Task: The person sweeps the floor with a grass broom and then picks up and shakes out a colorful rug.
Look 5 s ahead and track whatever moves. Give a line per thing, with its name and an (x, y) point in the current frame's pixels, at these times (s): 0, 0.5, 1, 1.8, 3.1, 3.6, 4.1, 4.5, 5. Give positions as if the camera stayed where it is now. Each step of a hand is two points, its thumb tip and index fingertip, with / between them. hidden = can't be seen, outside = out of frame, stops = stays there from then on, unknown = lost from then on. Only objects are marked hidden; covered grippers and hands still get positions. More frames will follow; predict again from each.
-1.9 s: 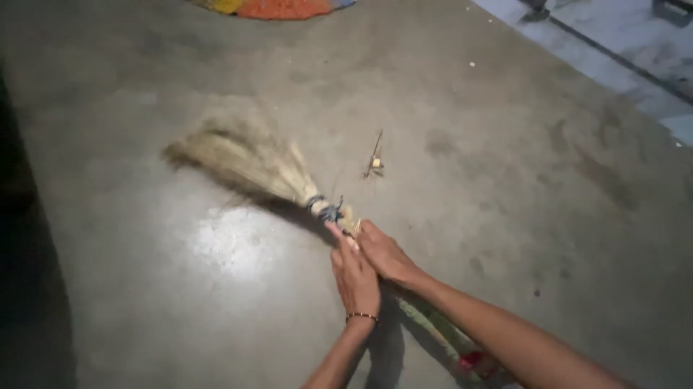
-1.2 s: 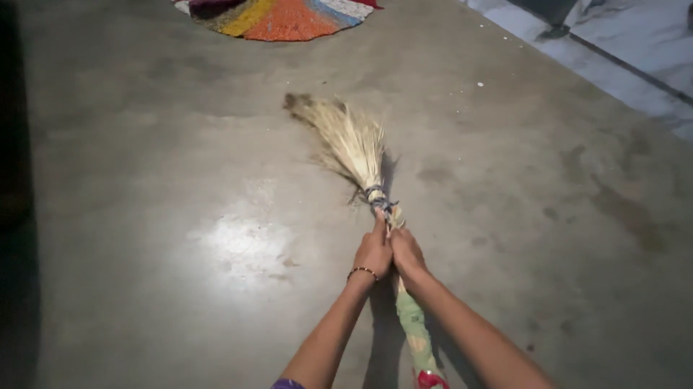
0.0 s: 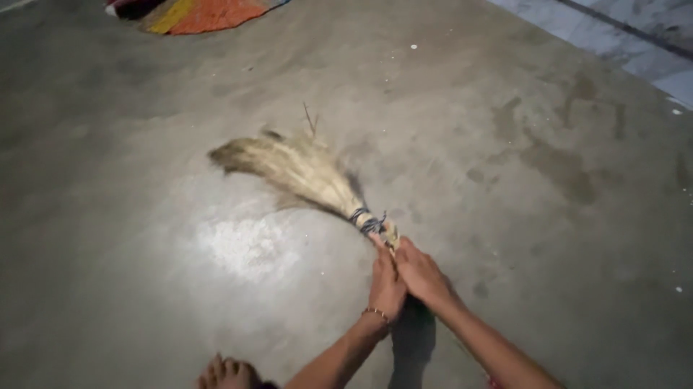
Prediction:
grass broom: (353, 210) (402, 176) (330, 191) (374, 136) (378, 145) (339, 162) (386, 204) (448, 164) (395, 130)
left hand: (403, 265)/(373, 234) (438, 236)/(413, 201) (390, 233)/(349, 212) (403, 193)/(385, 159) (387, 204)/(376, 165) (385, 222)/(355, 188) (441, 264)/(411, 235) (482, 224)/(458, 187) (438, 194)/(408, 161)
right hand: (400, 248)/(399, 250) (439, 221)/(437, 225) (382, 218)/(387, 228) (409, 181)/(407, 184) (393, 189)/(393, 192) (379, 203)/(378, 209) (442, 245)/(440, 239) (483, 205)/(481, 213) (433, 177)/(434, 184)

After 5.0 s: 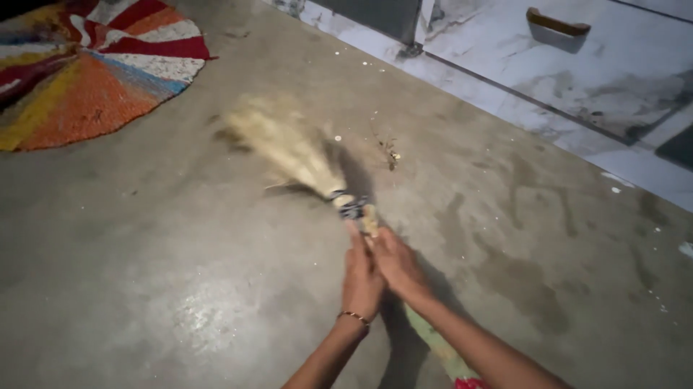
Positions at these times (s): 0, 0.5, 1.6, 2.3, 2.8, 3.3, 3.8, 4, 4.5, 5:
grass broom: (335, 190) (284, 193) (357, 251) (372, 206) (387, 236) (366, 188) (280, 183) (310, 157) (404, 171) (410, 234)
left hand: (382, 257)/(349, 223) (330, 236)/(314, 212) (417, 321)/(383, 283) (419, 276)/(387, 240) (435, 301)/(407, 265) (411, 253)/(382, 220) (325, 218)/(314, 207) (345, 205)/(337, 182) (420, 238)/(405, 201) (451, 317)/(427, 272)
right hand: (377, 237)/(380, 241) (330, 222)/(332, 227) (413, 294)/(410, 306) (417, 251)/(415, 259) (429, 278)/(431, 282) (402, 232)/(405, 236) (321, 218)/(328, 213) (342, 201)/(347, 200) (419, 225)/(422, 227) (450, 290)/(447, 286)

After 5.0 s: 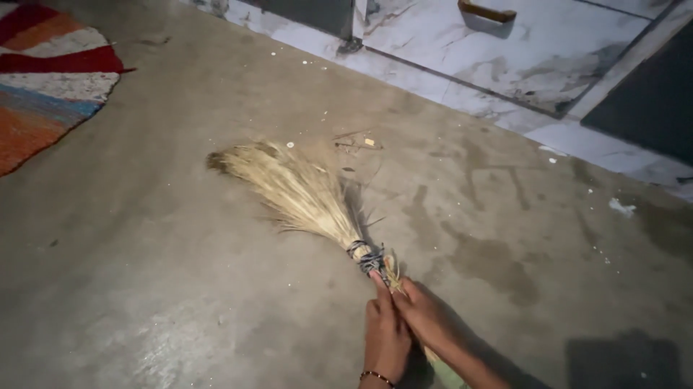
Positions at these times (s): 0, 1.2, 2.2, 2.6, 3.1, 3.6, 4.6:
grass broom: (349, 239) (416, 243) (378, 192) (382, 208) (346, 166) (344, 174) (295, 159)
left hand: (399, 313)/(370, 274) (381, 310)/(382, 268) (362, 250)/(359, 221) (372, 264)/(366, 238) (351, 224)/(337, 199) (343, 226)/(336, 207) (321, 211)/(299, 189)
right hand: (394, 288)/(391, 284) (378, 298)/(379, 296) (361, 245)/(348, 246) (368, 256)/(354, 262) (345, 216)/(344, 213) (335, 218)/(333, 223) (317, 207)/(318, 201)

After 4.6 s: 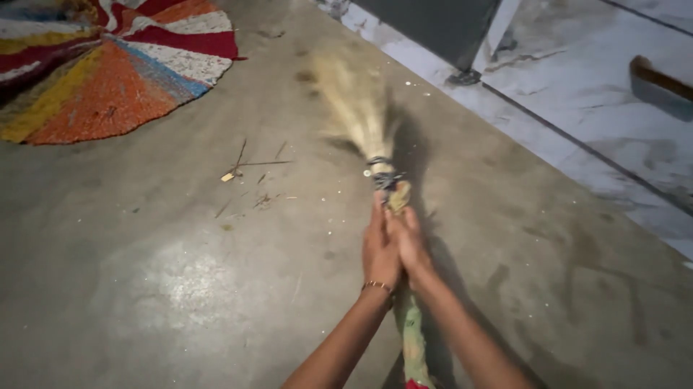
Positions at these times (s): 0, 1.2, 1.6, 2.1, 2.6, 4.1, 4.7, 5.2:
grass broom: (378, 158) (380, 189) (421, 258) (237, 271) (241, 214) (247, 312) outside outside
left hand: (392, 219)/(375, 190) (384, 266)/(374, 241) (400, 340)/(394, 305) (266, 341)/(243, 317) (254, 293)/(237, 260) outside outside (25, 365)/outside
right hand: (389, 213)/(390, 206) (384, 258)/(387, 248) (397, 317)/(406, 307) (256, 333)/(266, 318) (250, 283)/(266, 267) (240, 382)/(258, 355) outside (23, 353)/(48, 334)

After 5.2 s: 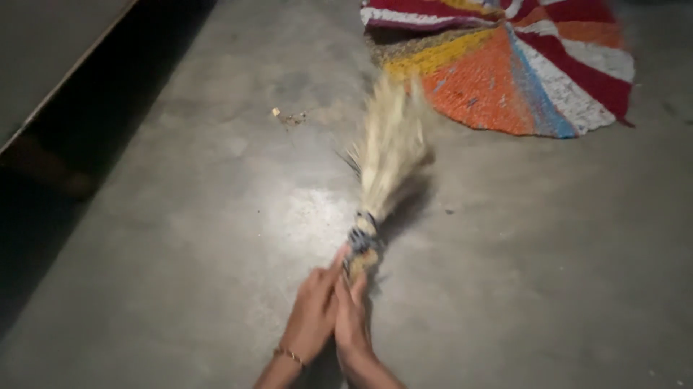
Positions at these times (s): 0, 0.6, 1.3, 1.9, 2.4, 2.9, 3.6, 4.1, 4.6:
grass broom: (369, 211) (353, 248) (384, 193) (366, 171) (311, 124) (333, 172) (323, 133) (265, 177) (270, 188)
round multicolored rug: (504, 49) (504, 49) (504, 49) (504, 49) (504, 49) (504, 49) (504, 49) (504, 49) (502, 75)
left hand: (339, 290)/(342, 249) (326, 291)/(318, 259) (409, 260)/(352, 248) (422, 221)/(375, 212) (409, 192)/(348, 179) unknown
right hand: (342, 277)/(349, 268) (323, 281)/(330, 271) (402, 258)/(391, 246) (414, 222)/(412, 222) (391, 189)/(394, 191) (413, 222)/(400, 221) (366, 193)/(363, 196) (437, 159)/(437, 145) (509, 176)/(507, 161)

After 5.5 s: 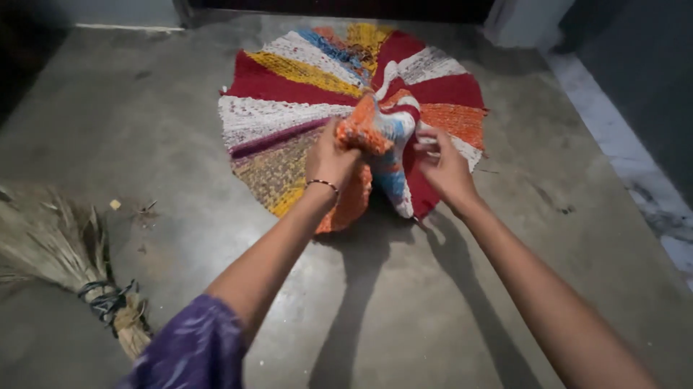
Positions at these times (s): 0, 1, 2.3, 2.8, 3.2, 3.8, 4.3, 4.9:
round multicolored rug: (355, 121) (338, 132) (355, 60) (352, 70) (341, 51) (355, 186) (356, 189) (376, 100)
left hand: (359, 152)/(340, 117) (284, 105)/(278, 75) outside (301, 98)/(339, 117) (247, 39)/(285, 29) (312, 161)/(308, 127) (371, 188)/(367, 137) outside
right hand: (421, 165)/(421, 134) (441, 91)/(424, 83) (410, 40)/(354, 37) outside outside (427, 189)/(427, 171) (404, 159)/(404, 139) (422, 140)/(429, 125)

